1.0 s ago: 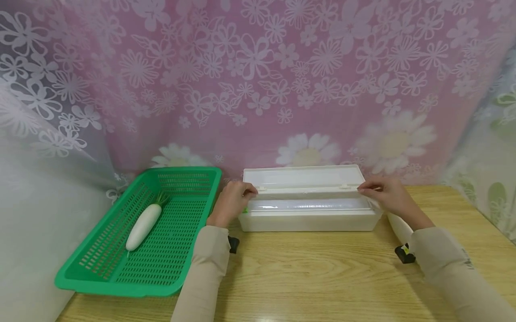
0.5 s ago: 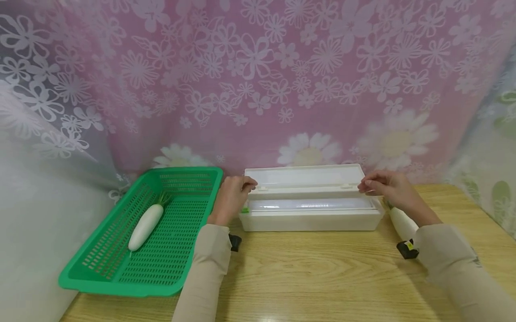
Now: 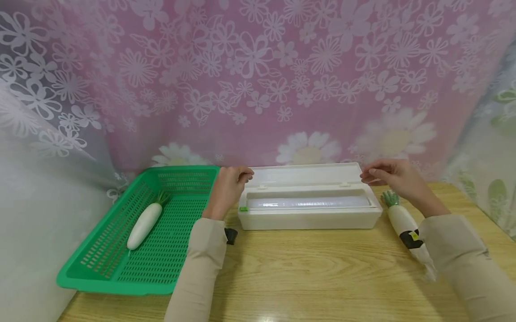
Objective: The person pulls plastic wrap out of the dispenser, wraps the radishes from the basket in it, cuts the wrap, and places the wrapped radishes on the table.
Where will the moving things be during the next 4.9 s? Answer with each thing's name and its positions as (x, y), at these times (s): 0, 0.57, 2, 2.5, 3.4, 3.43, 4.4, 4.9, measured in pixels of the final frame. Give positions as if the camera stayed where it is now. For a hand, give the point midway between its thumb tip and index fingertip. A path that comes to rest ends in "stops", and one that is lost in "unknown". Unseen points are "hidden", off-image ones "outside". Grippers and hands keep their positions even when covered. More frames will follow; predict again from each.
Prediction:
sheet of clear plastic wrap: (308, 187) (308, 182) (311, 167) (312, 162) (322, 191) (322, 192) (318, 259) (316, 265)
left hand: (257, 174) (256, 166) (251, 139) (249, 129) (246, 191) (246, 196) (260, 316) (264, 317)
right hand: (369, 172) (373, 162) (387, 129) (396, 117) (434, 168) (435, 173) (403, 307) (394, 314)

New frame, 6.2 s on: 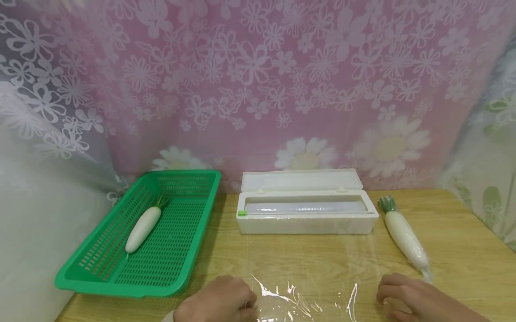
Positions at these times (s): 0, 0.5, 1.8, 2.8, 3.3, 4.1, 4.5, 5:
white radish with green top: (143, 228) (143, 228) (143, 228) (143, 228) (144, 228) (145, 228) (153, 226) (156, 225)
left hand: (252, 311) (232, 276) (171, 208) (154, 217) unknown
right hand: (383, 306) (375, 290) (375, 296) stops

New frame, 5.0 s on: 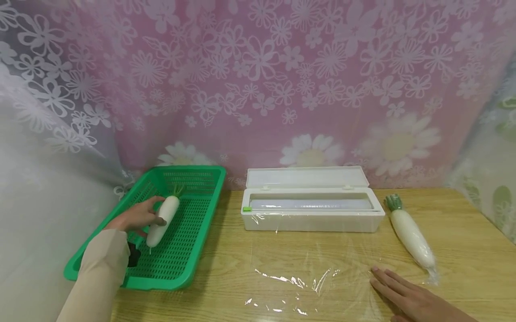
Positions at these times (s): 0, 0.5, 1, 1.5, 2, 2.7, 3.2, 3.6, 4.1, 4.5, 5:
white radish with green top: (163, 220) (169, 217) (176, 213) (187, 209) (208, 205) (242, 209) (267, 214) (282, 222) (300, 235) (310, 248) (316, 267)
left hand: (171, 209) (177, 207) (185, 204) (197, 199) (216, 195) (251, 203) (275, 209) (289, 219) (307, 231) (319, 246) (322, 264)

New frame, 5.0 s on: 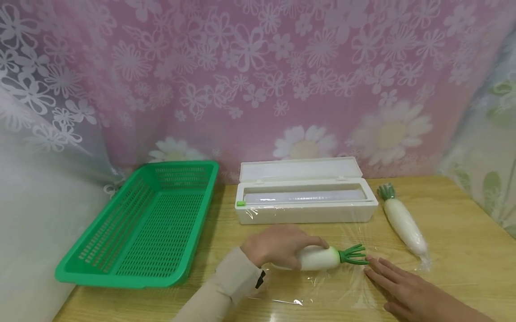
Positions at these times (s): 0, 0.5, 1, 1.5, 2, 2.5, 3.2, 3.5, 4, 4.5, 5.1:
white radish with green top: (310, 259) (311, 265) stops
left hand: (317, 256) (318, 263) (318, 263) (319, 264) (319, 264) (312, 257) (274, 278) (266, 291) (265, 295) (261, 291) (263, 277)
right hand: (374, 285) (375, 286) (374, 286) (374, 285) (381, 279) (385, 276) (386, 298) (388, 308) (388, 310) (383, 305) (391, 285)

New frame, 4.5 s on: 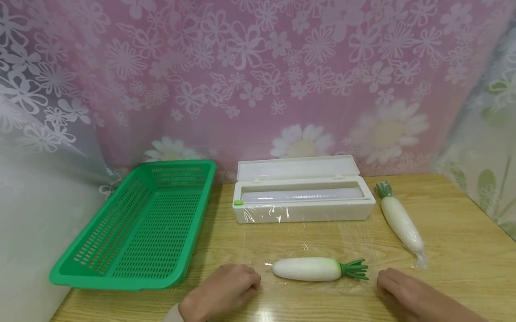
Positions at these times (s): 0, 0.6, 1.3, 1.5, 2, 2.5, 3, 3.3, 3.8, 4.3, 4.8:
white radish with green top: (310, 269) (309, 268) (308, 262) (308, 261) (307, 255) (307, 255) (306, 254) (307, 254) (305, 249) (304, 240) (305, 240)
sheet of clear plastic wrap: (308, 260) (309, 254) (307, 247) (307, 246) (307, 244) (307, 243) (306, 243) (307, 243) (305, 241) (305, 235) (305, 235)
left hand: (259, 290) (261, 277) (264, 261) (264, 260) (266, 256) (268, 257) (272, 256) (272, 255) (273, 253) (272, 243) (274, 247)
right hand: (381, 302) (388, 282) (379, 260) (376, 257) (370, 255) (368, 256) (368, 253) (355, 258) (356, 250) (351, 234) (351, 240)

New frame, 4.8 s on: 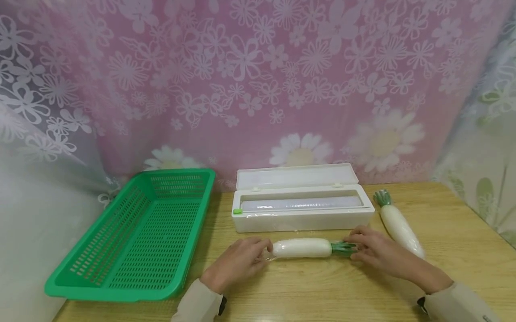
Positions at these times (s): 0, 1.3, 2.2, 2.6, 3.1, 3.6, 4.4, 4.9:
white radish with green top: (305, 248) (301, 235) stops
sheet of clear plastic wrap: (305, 243) (302, 232) stops
left hand: (274, 255) (270, 231) (270, 234) (250, 211) stops
right hand: (351, 248) (350, 228) (350, 234) (350, 225) (333, 212) (306, 205) (246, 206) (241, 211)

